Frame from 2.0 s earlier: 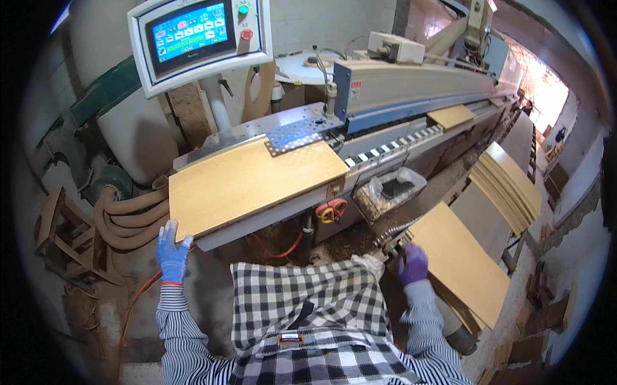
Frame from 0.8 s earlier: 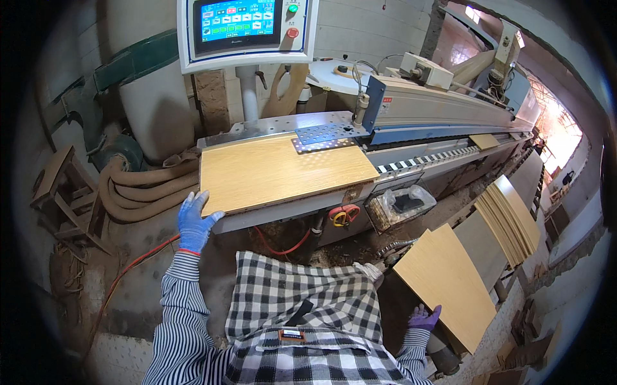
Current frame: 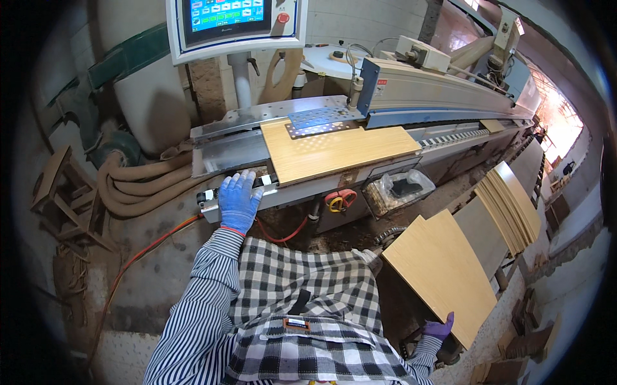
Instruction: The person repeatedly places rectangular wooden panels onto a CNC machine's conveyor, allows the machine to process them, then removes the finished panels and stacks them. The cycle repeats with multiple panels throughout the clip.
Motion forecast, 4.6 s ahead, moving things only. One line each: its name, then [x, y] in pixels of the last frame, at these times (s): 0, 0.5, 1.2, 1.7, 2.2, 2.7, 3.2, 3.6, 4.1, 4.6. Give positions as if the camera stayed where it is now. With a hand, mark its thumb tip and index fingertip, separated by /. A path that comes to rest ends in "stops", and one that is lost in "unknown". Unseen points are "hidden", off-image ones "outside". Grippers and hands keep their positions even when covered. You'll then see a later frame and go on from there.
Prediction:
light wooden panel: [439, 279] [392, 228] [267, 168] [274, 163] [281, 158] [277, 157] [275, 156] [279, 156] [284, 156] [311, 153]
light wooden panel: hidden [473, 296] [473, 296] [460, 268] [453, 267] [442, 272] [441, 272] stops
left hand: [262, 191]/[251, 172] [268, 220]/[255, 193] [218, 222]/[198, 201] unknown
right hand: [452, 312]/[442, 308] [428, 276]/[419, 270] [345, 212]/[335, 204] [411, 240]/[413, 226] [395, 270]/[398, 266] [435, 284]/[425, 284] [435, 286]/[422, 287] [435, 286]/[422, 286] [435, 286]/[421, 287] [440, 296]/[428, 296]

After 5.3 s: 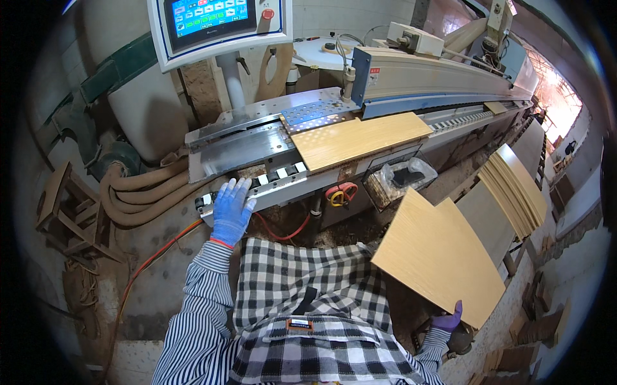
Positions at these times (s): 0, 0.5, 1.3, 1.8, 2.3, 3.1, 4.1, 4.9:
light wooden panel: [436, 256] [327, 196] [266, 158] [267, 154] [264, 155] [262, 157] [291, 151] [419, 118]
light wooden panel: hidden [464, 259] [464, 259] [463, 255] [460, 255] [458, 257] [457, 258] [447, 268]
left hand: [252, 201]/[247, 180] [262, 256]/[243, 221] [225, 206]/[207, 186] [226, 206]/[206, 185] [227, 206]/[208, 185] [201, 215]/[189, 197] [221, 205]/[206, 184] [253, 192]/[246, 169]
right hand: [460, 304]/[452, 294] [366, 238]/[367, 225] [399, 227]/[404, 214] [413, 241]/[414, 228] [443, 273]/[434, 274] [455, 281]/[447, 284] [454, 281]/[445, 284] [460, 300]/[451, 295]

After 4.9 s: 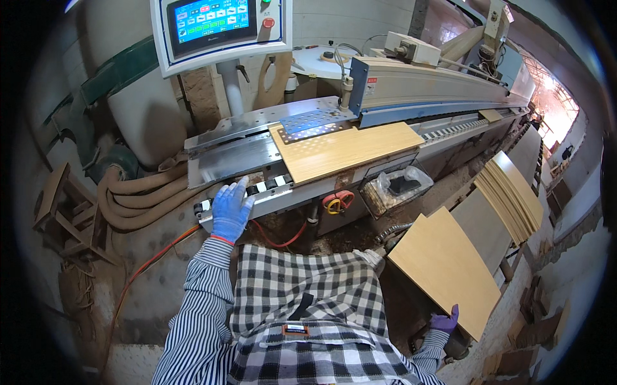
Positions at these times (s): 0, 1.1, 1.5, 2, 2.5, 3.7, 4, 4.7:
light wooden panel: [443, 274] [260, 184] [261, 162] [277, 159] [273, 162] [278, 162] [286, 160] [422, 125]
left hand: [251, 198]/[245, 176] [218, 242]/[200, 219] [223, 213]/[204, 193] [222, 211]/[204, 191] [221, 212]/[203, 192] [193, 221]/[185, 202] [199, 218]/[189, 200] [253, 200]/[246, 179]
right hand: [458, 306]/[449, 302] [304, 210]/[294, 209] [383, 230]/[385, 223] [408, 249]/[411, 236] [443, 284]/[431, 284] [452, 296]/[438, 299] [451, 295]/[437, 302] [453, 300]/[441, 297]

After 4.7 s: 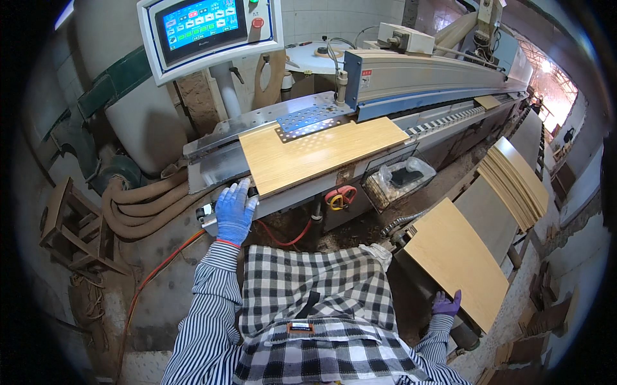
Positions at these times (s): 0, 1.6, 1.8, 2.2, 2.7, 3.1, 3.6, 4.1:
light wooden panel: [459, 262] [254, 170] [260, 168] [265, 167] [261, 169] [261, 169] [265, 168] [266, 167]
left hand: [254, 201]/[246, 181] [221, 221]/[203, 204] [222, 215]/[203, 199] [222, 214]/[204, 197] [220, 215]/[202, 198] [221, 215]/[202, 198] [202, 223]/[189, 205] [201, 223]/[189, 206]
right hand: [461, 290]/[449, 287] [354, 222]/[352, 210] [400, 227]/[403, 218] [411, 236]/[413, 225] [444, 274]/[437, 275] [454, 282]/[445, 283] [462, 289]/[448, 288] [462, 289]/[448, 290]

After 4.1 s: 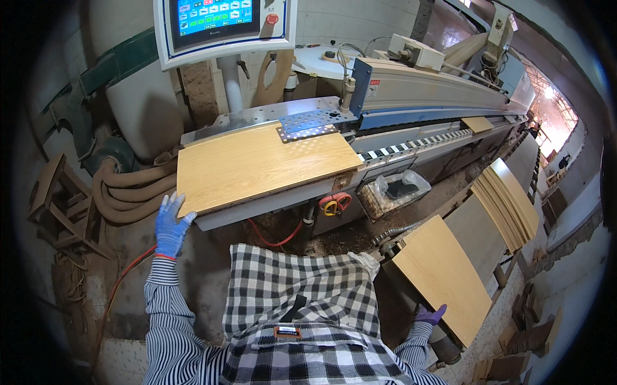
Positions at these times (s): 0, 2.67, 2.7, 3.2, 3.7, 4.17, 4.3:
light wooden panel: [267, 167] [487, 121] stops
light wooden panel: [444, 278] [263, 168] [262, 168] [269, 165] [267, 165] [261, 166] [258, 167]
left hand: [192, 217]/[181, 198] [216, 215]/[198, 193] [218, 212]/[200, 190] [218, 210]/[201, 188] [218, 211]/[200, 189] [217, 211]/[200, 189] [213, 211]/[197, 190]
right hand: [446, 304]/[432, 304] [367, 229]/[366, 221] [375, 232]/[375, 224] [401, 254]/[401, 242] [434, 290]/[426, 292] [438, 298]/[425, 297] [445, 304]/[434, 299]

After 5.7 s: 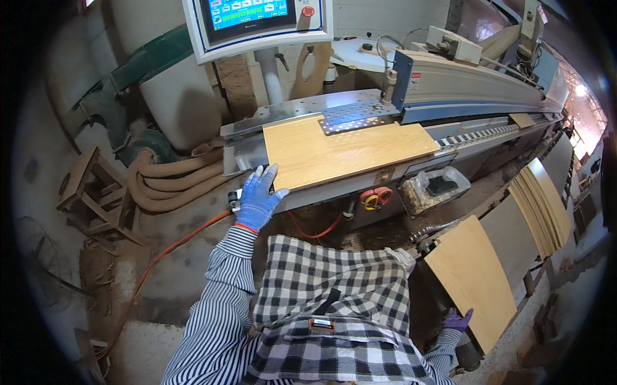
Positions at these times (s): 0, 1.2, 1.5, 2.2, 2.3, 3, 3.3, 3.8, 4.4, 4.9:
light wooden panel: [349, 150] [510, 127] stops
light wooden panel: [472, 280] [353, 206] [305, 182] [304, 158] [305, 156] [305, 155] [307, 159] [303, 159] [313, 157] [350, 149]
left hand: [285, 192]/[273, 167] [291, 263]/[274, 225] [254, 236]/[235, 211] [256, 201]/[236, 181] [255, 201]/[236, 182] [253, 202]/[235, 183] [248, 203]/[233, 183] [228, 208]/[216, 189] [242, 203]/[228, 184] [288, 189]/[279, 169]
right hand: [473, 308]/[462, 303] [411, 240]/[403, 232] [372, 200]/[355, 198] [438, 245]/[438, 233] [437, 247]/[438, 235] [472, 300]/[464, 296] [460, 303]/[447, 300] [471, 310]/[456, 304] [469, 312]/[457, 305] [471, 313]/[463, 305]

